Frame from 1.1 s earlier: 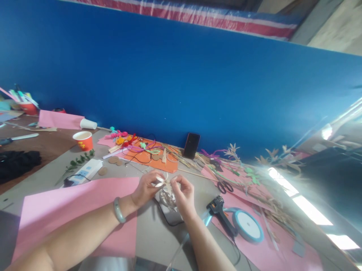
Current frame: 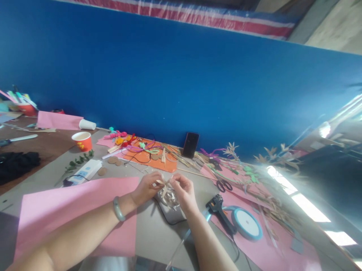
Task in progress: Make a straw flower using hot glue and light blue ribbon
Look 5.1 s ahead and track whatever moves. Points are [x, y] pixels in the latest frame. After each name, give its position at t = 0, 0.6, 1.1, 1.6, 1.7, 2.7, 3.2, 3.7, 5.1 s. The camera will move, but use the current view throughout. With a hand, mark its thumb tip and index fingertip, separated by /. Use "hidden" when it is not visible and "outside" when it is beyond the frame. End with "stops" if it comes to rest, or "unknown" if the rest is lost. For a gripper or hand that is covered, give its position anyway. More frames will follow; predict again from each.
small straw flower: [166, 182] [164, 179] [164, 180] [163, 179] [164, 179] [163, 174] [165, 174] [160, 164] [154, 152]
left hand: [165, 184]/[162, 189] [161, 178]/[160, 181] [162, 180]/[160, 182] [162, 180]/[159, 182] [162, 180]/[159, 182] [165, 179]/[163, 181] [165, 180]/[164, 184] [162, 170]/[161, 175] [156, 157]/[154, 161]
right hand: [171, 179]/[172, 183] [174, 176]/[171, 184] [163, 183]/[165, 193] [160, 185]/[167, 193] [161, 184]/[168, 192] [164, 182]/[164, 182] [165, 180]/[165, 185] [166, 179]/[166, 181] [113, 230]/[113, 220]

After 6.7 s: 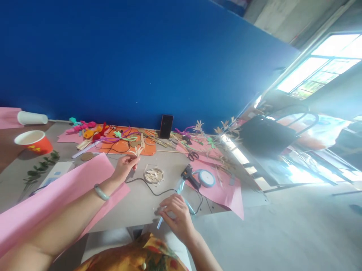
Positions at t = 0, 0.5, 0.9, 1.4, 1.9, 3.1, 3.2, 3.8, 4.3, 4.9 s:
small straw flower: [137, 153] [137, 153] [138, 153] [142, 157] [152, 177] [153, 175] [151, 173] [148, 169] [144, 161] [143, 159]
black hot glue gun: [188, 175] [188, 175] [189, 171] [189, 165] [167, 170] [169, 173] [174, 172] [177, 175] [180, 177] [181, 172]
left hand: [140, 159]/[138, 161] [140, 159]/[138, 162] [139, 159]/[138, 162] [144, 165]/[142, 166] [153, 186]/[151, 186] [150, 184]/[148, 184] [149, 180]/[147, 181] [148, 173]/[145, 174] [146, 164]/[145, 167] [145, 163]/[144, 165]
right hand: [163, 210]/[161, 209] [194, 184]/[195, 181] [196, 183]/[195, 178] [193, 180]/[194, 174] [172, 183]/[173, 176] [174, 188]/[175, 181] [178, 186]/[180, 179] unknown

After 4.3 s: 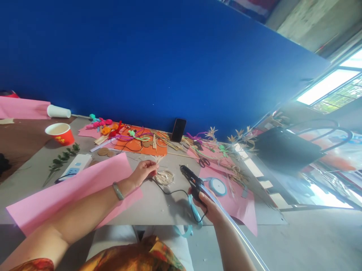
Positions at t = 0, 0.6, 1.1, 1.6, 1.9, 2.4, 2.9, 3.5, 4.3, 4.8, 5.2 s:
small straw flower: [157, 162] [156, 160] [156, 160] [157, 160] [157, 159] [155, 158] [154, 158] [153, 157] [153, 155] [153, 156] [157, 158]
black hot glue gun: [193, 182] [195, 177] [200, 173] [212, 175] [212, 177] [212, 181] stops
right hand: [200, 192]/[192, 189] [203, 187]/[194, 185] [205, 185]/[199, 183] [213, 184]/[210, 192] [213, 186]/[210, 191] [214, 187]/[216, 189] [219, 194]/[223, 190] [208, 200]/[208, 197] [184, 248]/[185, 245] [170, 229]/[165, 226] [179, 238]/[175, 242]

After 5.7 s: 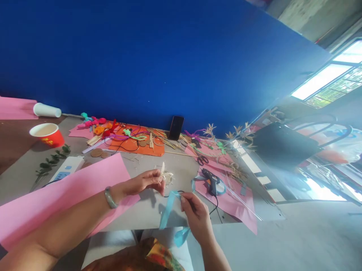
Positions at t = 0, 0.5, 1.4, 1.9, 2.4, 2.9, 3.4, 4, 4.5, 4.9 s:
small straw flower: [163, 172] [164, 179] [162, 176] [161, 166] [162, 164] [160, 162] [156, 155] [163, 162] stops
light blue ribbon: [169, 211] [157, 213] [177, 205] [169, 228] [167, 222] [157, 214] [166, 211] stops
left hand: [162, 179]/[162, 184] [160, 184]/[156, 187] [157, 181]/[153, 183] [159, 171]/[156, 173] [158, 169]/[156, 172] [157, 166]/[155, 169] [154, 161]/[154, 166] [157, 168]/[159, 159] [157, 168]/[158, 168] [157, 166]/[159, 166]
right hand: [180, 198]/[176, 201] [173, 204]/[169, 207] [167, 202]/[169, 192] [156, 195]/[160, 194] [157, 190]/[160, 190] [153, 181]/[157, 185] [164, 177]/[166, 176] [162, 172]/[163, 169] stops

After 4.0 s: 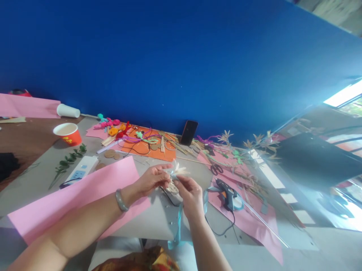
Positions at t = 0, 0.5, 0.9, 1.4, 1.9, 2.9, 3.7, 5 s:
small straw flower: [176, 169] [178, 170] [177, 168] [172, 166] [171, 163] [173, 167] [173, 168] [172, 165]
black hot glue gun: [227, 192] [227, 192] [227, 192] [227, 192] [230, 193] [194, 184] [189, 184] [209, 180]
left hand: [170, 176]/[172, 166] [171, 176]/[171, 175] [170, 174]/[171, 173] [167, 172]/[167, 172] [166, 170]/[165, 170] [167, 172]/[168, 171] [167, 174]/[170, 173] [165, 170]/[166, 170]
right hand: [175, 181]/[176, 177] [174, 181]/[176, 177] [175, 181]/[175, 178] [234, 195]/[236, 202] [225, 195]/[232, 201] [192, 194]/[199, 192] [188, 191]/[194, 187] [207, 186]/[213, 187]

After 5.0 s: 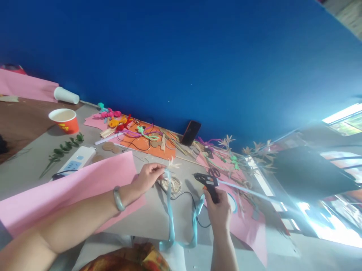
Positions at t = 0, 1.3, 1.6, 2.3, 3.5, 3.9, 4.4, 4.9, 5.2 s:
black hot glue gun: [208, 183] [199, 180] [199, 180] [199, 180] [198, 181] [197, 180] [198, 181] [185, 182] [185, 182]
right hand: [205, 189]/[211, 191] [198, 186]/[202, 186] [198, 186]/[202, 185] [198, 185]/[201, 185] [198, 186]/[201, 186] [198, 185]/[201, 185] [197, 186]/[201, 187] [184, 189]/[190, 186] [184, 190]/[190, 188]

